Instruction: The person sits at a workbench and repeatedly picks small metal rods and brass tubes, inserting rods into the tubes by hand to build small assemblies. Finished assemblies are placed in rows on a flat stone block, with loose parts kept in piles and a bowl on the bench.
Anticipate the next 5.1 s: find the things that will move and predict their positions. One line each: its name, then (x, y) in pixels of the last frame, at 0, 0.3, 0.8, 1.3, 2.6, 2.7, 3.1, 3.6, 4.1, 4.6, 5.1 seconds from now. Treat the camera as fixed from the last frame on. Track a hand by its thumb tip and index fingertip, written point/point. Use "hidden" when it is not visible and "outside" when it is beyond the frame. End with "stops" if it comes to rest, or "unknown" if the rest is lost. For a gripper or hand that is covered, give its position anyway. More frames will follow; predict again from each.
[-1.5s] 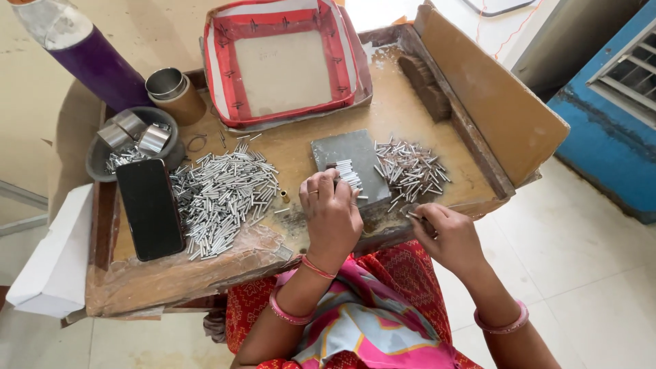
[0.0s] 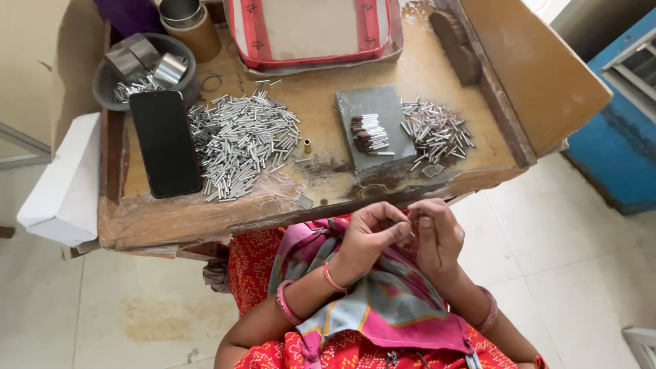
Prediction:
thin dark metal hand tool: hidden hidden hidden (411, 239) (424, 229) (433, 212) (432, 178) (450, 174) (426, 179) (403, 184) (425, 195)
silver tube with brown bristles: (411, 230) (393, 213) (390, 220) (388, 225) (406, 215) (404, 205) (362, 137) hidden hidden hidden hidden
silver tube with brown bristles: hidden hidden hidden hidden hidden hidden (419, 165) (418, 157) (383, 146) (381, 164) (397, 178)
left hand: (404, 226)/(403, 224) (385, 205)/(383, 204) (385, 213)/(380, 209) (380, 223)/(380, 220) (397, 217)/(391, 209) (395, 205)/(389, 199) (361, 151)/(366, 140) (415, 154)/(414, 153) (382, 146)/(380, 144) (377, 158)/(375, 154) (392, 177)/(393, 173)
right hand: (423, 215)/(416, 206) (410, 224)/(401, 209) (399, 228)/(392, 206) (392, 229)/(395, 222) (406, 216)/(409, 212) (415, 195)/(417, 193) (418, 170)/(425, 166) (433, 156)/(437, 151) (400, 147)/(392, 134) (386, 168)/(380, 140) (401, 181)/(405, 180)

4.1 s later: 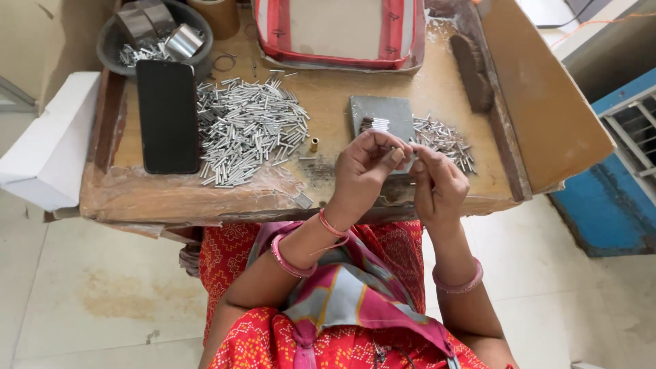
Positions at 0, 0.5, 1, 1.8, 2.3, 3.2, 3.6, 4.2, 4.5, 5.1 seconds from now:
thin dark metal hand tool: (441, 194) (418, 195) (436, 210) (433, 220) (438, 223) (448, 216) (464, 217) (456, 216) (451, 222) (442, 235)
silver tube with brown bristles: (408, 154) (401, 171) (415, 188) (414, 195) (420, 209) (389, 161) (389, 161) hidden hidden hidden
left hand: (404, 153)/(403, 151) (396, 164)/(395, 160) (408, 186)/(411, 182) (412, 197)/(405, 192) (414, 203)/(412, 194) (425, 209)/(424, 200) (423, 196)/(429, 189) (425, 192)/(425, 187) (417, 184)/(418, 181) (419, 204)/(419, 200)
right hand: (422, 157)/(417, 143) (403, 176)/(403, 147) (414, 192)/(418, 191) (412, 206)/(416, 202) (423, 207)/(425, 205) (434, 203)/(427, 198) (474, 207)/(459, 186) (447, 190)/(442, 179) (431, 201)/(428, 186) (425, 215)/(432, 186)

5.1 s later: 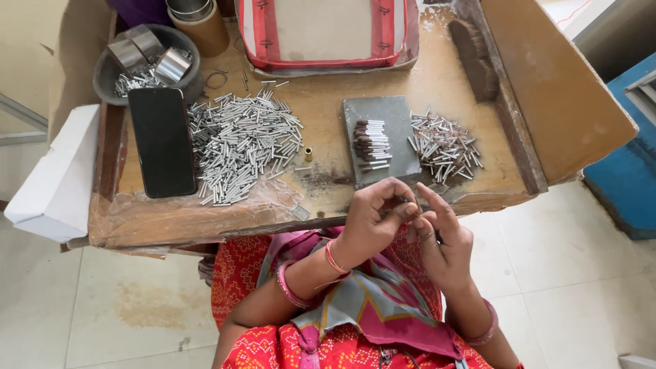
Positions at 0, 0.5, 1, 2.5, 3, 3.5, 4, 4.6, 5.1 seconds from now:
thin dark metal hand tool: (438, 237) (440, 257) (438, 247) (441, 247) (443, 252) (446, 252) stops
silver tube with brown bristles: (417, 208) (404, 214) (414, 220) (429, 235) (428, 236) (428, 232) (429, 235) (428, 233) (423, 231)
left hand: (411, 207)/(410, 203) (399, 204)/(400, 204) (407, 210)/(411, 208) (429, 227)/(428, 221) (427, 234)/(433, 230) (425, 225)/(430, 221) (428, 232)/(426, 225) (427, 231)/(424, 223) (427, 228)/(424, 219)
right hand: (419, 217)/(423, 187) (420, 237)/(413, 221) (420, 236)/(418, 224) (424, 235)/(425, 228) (422, 239)/(424, 231) (427, 237)/(432, 235) (429, 236)/(431, 235) (428, 238)/(432, 237) (434, 231)/(435, 230)

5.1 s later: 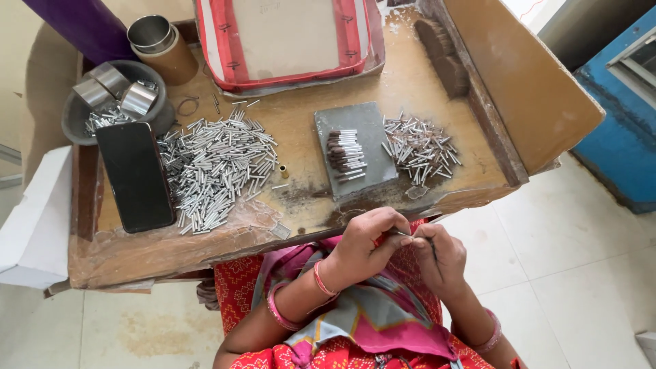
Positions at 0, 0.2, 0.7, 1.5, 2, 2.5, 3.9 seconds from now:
thin dark metal hand tool: (434, 251) (461, 206) (463, 192) hidden hidden (430, 231) (436, 242)
silver tube with brown bristles: (406, 236) (385, 199) (353, 173) hidden hidden hidden hidden
silver tube with brown bristles: hidden hidden (441, 175) (421, 167) (406, 173) (408, 202) (414, 226)
left hand: (406, 235)/(402, 226) (383, 204)/(379, 199) (393, 204)/(396, 194) (398, 182)/(411, 169) (399, 173)/(398, 171) (402, 200)/(400, 199) (410, 221)/(409, 217)
right hand: (417, 235)/(419, 233) (444, 188)/(447, 186) (447, 179)/(451, 170) (434, 182)/(425, 169) (417, 189)/(412, 172) (412, 213)/(410, 181) (415, 232)/(417, 226)

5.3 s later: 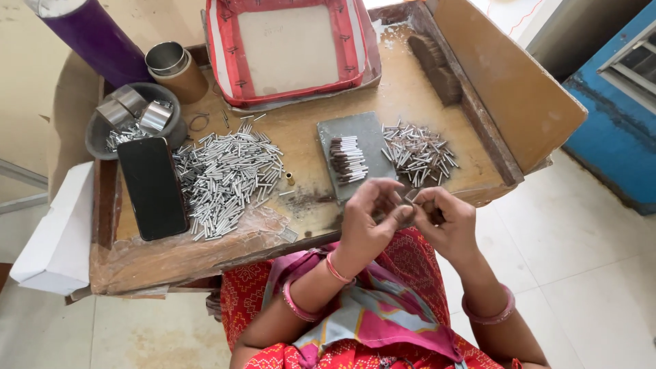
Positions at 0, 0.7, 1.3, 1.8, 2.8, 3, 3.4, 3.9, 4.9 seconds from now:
thin dark metal hand tool: (437, 215) (426, 242) (432, 246) (429, 247) (429, 262) (429, 264) (447, 261) (457, 235) (427, 250)
silver tube with brown bristles: (408, 200) (403, 220) (410, 230) (405, 229) (410, 247) (408, 247) (410, 252) (353, 177) hidden
silver tube with brown bristles: (396, 209) (396, 209) (396, 209) (396, 209) (396, 209) (396, 209) (396, 209) (392, 215) (409, 245)
left hand: (401, 203)/(397, 190) (397, 211)/(395, 211) (401, 227)/(406, 222) (398, 224)/(398, 221) (406, 238)/(403, 234) (406, 238)/(401, 237) (403, 251)/(400, 245) (360, 187)/(354, 172) (401, 266)/(399, 255)
right hand: (414, 206)/(419, 200) (411, 226)/(406, 196) (409, 236)/(409, 224) (410, 238)/(414, 235) (413, 249)/(413, 245) (412, 251)/(413, 247) (433, 253)/(425, 255) (405, 219)/(400, 204) (412, 249)/(410, 246)

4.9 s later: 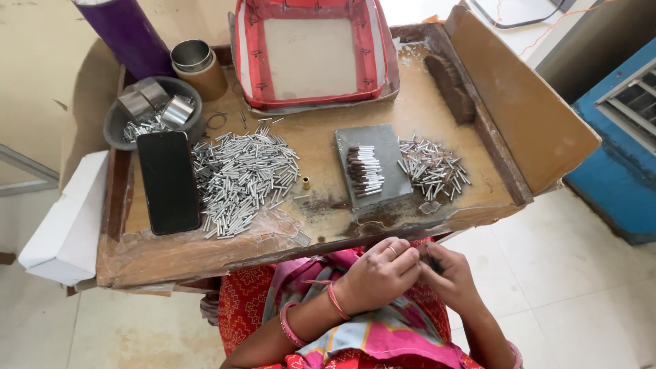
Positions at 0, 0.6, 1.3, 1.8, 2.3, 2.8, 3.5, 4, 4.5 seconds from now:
silver tube with brown bristles: (420, 256) (410, 243) (400, 243) (395, 242) (398, 244) (401, 244) (413, 249) (411, 251) (413, 260)
left hand: (410, 277)/(409, 266) (394, 247)/(404, 237) (399, 245)/(397, 243) (392, 239)/(393, 237) (396, 245)/(397, 242) (396, 242)/(397, 238) (406, 248)/(407, 247) (408, 256)/(400, 251) (411, 257)/(408, 253)
right hand: (419, 263)/(416, 259) (420, 259)/(407, 246) (414, 262)/(406, 239) (412, 258)/(406, 233) (408, 259)/(404, 233) (411, 262)/(404, 248) (411, 258)/(414, 257) (412, 264)/(415, 257) (413, 266)/(416, 262)

